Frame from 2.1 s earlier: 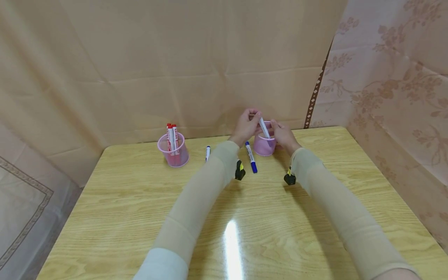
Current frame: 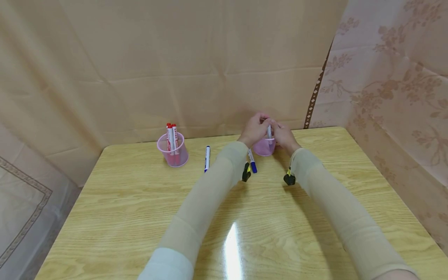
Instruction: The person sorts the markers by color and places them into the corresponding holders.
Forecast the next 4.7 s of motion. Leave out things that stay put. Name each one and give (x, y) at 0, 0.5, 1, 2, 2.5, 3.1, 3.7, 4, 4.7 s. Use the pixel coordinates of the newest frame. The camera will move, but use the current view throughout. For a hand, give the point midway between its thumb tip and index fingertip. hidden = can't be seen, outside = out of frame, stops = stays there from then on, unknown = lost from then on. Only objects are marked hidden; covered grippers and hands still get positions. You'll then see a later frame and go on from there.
left hand: (271, 119) (270, 120) (269, 119) (261, 119) (258, 120) (253, 118) (231, 142) (216, 143) (206, 155)

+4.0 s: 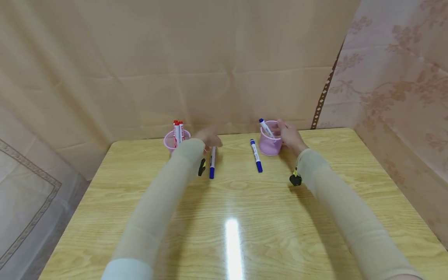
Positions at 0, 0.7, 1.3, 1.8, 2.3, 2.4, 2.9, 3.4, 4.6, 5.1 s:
blue-capped white marker: (213, 162) (213, 162) hidden hidden hidden hidden (210, 163) (209, 163) (233, 158) (246, 155)
left hand: (222, 141) (212, 153) (213, 151) (213, 152) (213, 152) (213, 152) (212, 152) (212, 151) (238, 148) (250, 143)

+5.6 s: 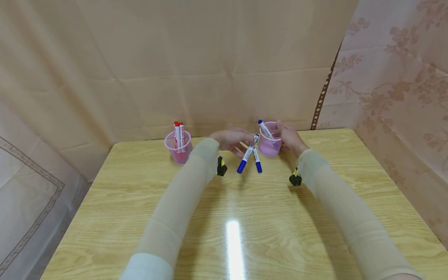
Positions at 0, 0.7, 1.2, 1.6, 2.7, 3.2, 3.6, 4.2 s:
blue-capped white marker: (248, 153) (260, 144) (263, 138) (266, 133) (267, 120) (265, 119) (265, 121) (266, 124)
left hand: (256, 145) (265, 132) (266, 125) (268, 120) (263, 104) (262, 104) (263, 107) (264, 109)

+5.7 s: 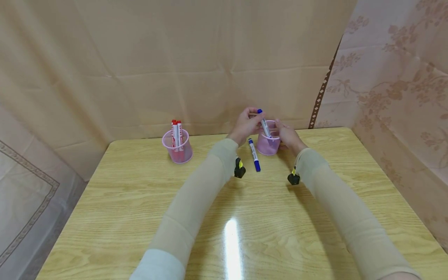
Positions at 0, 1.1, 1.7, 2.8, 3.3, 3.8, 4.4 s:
left hand: (264, 113) (266, 116) (270, 120) (272, 123) (271, 124) (266, 123) (262, 121)

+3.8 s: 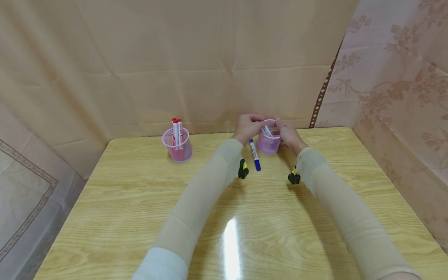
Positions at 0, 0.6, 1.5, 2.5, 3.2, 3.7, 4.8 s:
left hand: (266, 122) (263, 120) (258, 119) (253, 142) (257, 149) (254, 152) (255, 154)

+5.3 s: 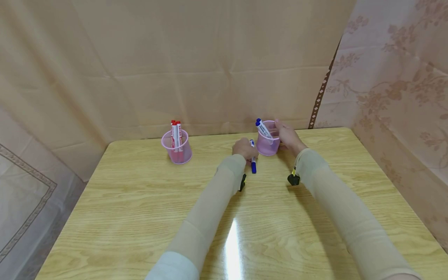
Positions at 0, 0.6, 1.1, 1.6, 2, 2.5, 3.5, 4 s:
blue-capped white marker: (253, 156) (253, 156) (252, 157) (252, 156) (253, 155) (254, 153) (254, 148) (253, 145)
left hand: (254, 155) (254, 155) (254, 155) (254, 155) (254, 154) (256, 152) (258, 144) (256, 140)

